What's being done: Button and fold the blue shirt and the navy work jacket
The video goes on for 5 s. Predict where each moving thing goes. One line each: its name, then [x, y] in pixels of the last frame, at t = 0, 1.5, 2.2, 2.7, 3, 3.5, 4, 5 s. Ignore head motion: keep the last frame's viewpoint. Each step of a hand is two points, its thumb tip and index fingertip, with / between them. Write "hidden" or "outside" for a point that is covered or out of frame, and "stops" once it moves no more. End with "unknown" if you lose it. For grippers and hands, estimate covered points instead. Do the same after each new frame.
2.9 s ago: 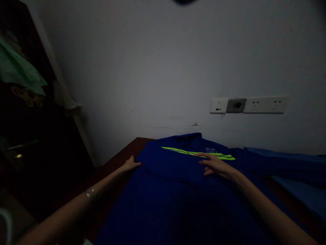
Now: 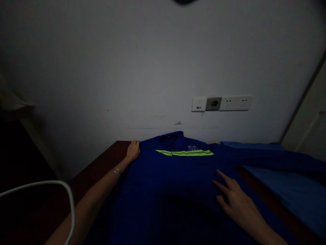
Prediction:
navy work jacket with reflective stripe: [178, 191] [191, 214] [194, 218] [192, 220] [191, 218] stops
left hand: [138, 147]/[140, 142] [207, 212]/[209, 212] [200, 202]/[203, 205] [205, 207]/[203, 203] [206, 198]/[205, 195] [208, 206]/[205, 198] [207, 209]/[207, 207] [210, 215]/[213, 215]
right hand: [217, 196]/[210, 183] [215, 182]/[214, 182] [222, 216]/[216, 209] [214, 196]/[220, 205] [221, 188]/[219, 191] [215, 185]/[216, 184] [216, 180]/[216, 184] [217, 182]/[218, 183]

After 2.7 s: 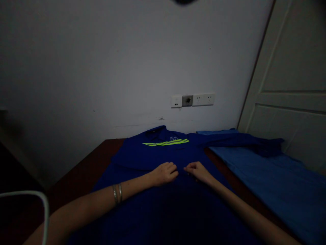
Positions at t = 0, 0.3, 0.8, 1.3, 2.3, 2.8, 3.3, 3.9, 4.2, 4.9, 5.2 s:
navy work jacket with reflective stripe: [168, 187] [168, 187] [167, 188] [167, 188] [168, 189] [167, 188] [168, 187] [168, 188] [167, 187] [160, 183] [160, 183]
left hand: [176, 176]/[176, 175] [178, 170]/[178, 170] [180, 176]/[178, 172] [179, 178]/[179, 177] [180, 181]/[182, 182] [183, 183]/[187, 176] [185, 183]/[185, 180] [187, 189]/[192, 186] [173, 180]/[179, 172] [116, 153]/[112, 157] [118, 154]/[114, 159]
right hand: [184, 168]/[188, 174] [189, 162]/[188, 166] [187, 163]/[188, 163] [188, 159]/[188, 162] [189, 160]/[190, 161] [186, 157]/[191, 164] [187, 162]/[190, 160] [184, 161]/[186, 163] [184, 163]/[186, 162] [188, 165]/[186, 163] [188, 166]/[186, 164]

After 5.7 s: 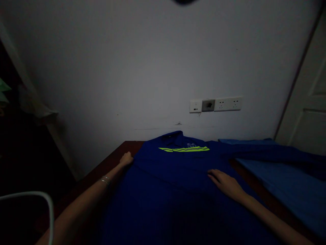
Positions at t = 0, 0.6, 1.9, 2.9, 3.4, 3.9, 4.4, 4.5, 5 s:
navy work jacket with reflective stripe: [178, 191] [181, 190] [182, 176] [185, 177] [188, 180] [195, 184] [202, 188] [202, 188] [200, 185]
right hand: [209, 175]/[207, 173] [192, 204]/[184, 186] outside outside/[325, 142] [316, 124]/[309, 122] [256, 111]/[250, 108] [227, 122]/[223, 116] [227, 123]/[224, 117] [236, 161]/[217, 152]

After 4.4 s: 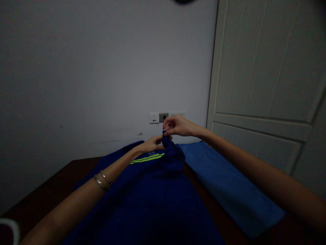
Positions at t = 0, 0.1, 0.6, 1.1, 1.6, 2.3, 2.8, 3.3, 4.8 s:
left hand: [167, 150]/[173, 140] [168, 148]/[174, 145] [163, 139]/[166, 140] [155, 144]/[158, 140] [159, 148]/[161, 146] [163, 146]/[164, 129] [164, 148]/[167, 129] [164, 134]/[165, 136] [165, 135]/[162, 136]
right hand: [165, 135]/[164, 130] [165, 136]/[164, 131] [171, 164]/[159, 160] [161, 169]/[160, 170] [182, 148]/[182, 146] [181, 124]/[180, 123] [179, 123]/[176, 118] [177, 125]/[175, 119] [177, 137]/[176, 136]

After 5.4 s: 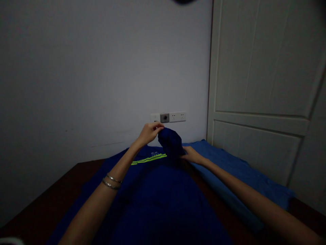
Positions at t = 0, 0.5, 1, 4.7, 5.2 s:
navy work jacket with reflective stripe: [149, 196] [148, 198] [148, 194] [149, 178] [149, 178]
left hand: [163, 129]/[165, 129] [133, 187]/[132, 189] [135, 199]/[130, 196] [182, 150]/[184, 149] [179, 146]/[182, 144]
right hand: [179, 157]/[176, 153] [183, 180]/[172, 176] [185, 158]/[181, 156] [226, 159]/[222, 154] [222, 153]/[221, 154]

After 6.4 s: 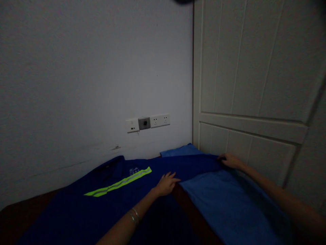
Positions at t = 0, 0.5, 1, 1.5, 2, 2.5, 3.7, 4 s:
navy work jacket with reflective stripe: [123, 210] [123, 209] [123, 209] [123, 224] outside outside outside outside
left hand: [174, 184]/[181, 180] [173, 186]/[181, 180] [173, 186]/[180, 180] [157, 171]/[161, 166] [107, 191]/[116, 184] [97, 212]/[93, 203] outside outside
right hand: [223, 162]/[216, 160] [216, 158]/[213, 159] [213, 137]/[214, 139] [178, 140]/[174, 137] [116, 182]/[115, 175] [141, 171]/[139, 169] [160, 183]/[155, 176] [161, 188]/[156, 176]

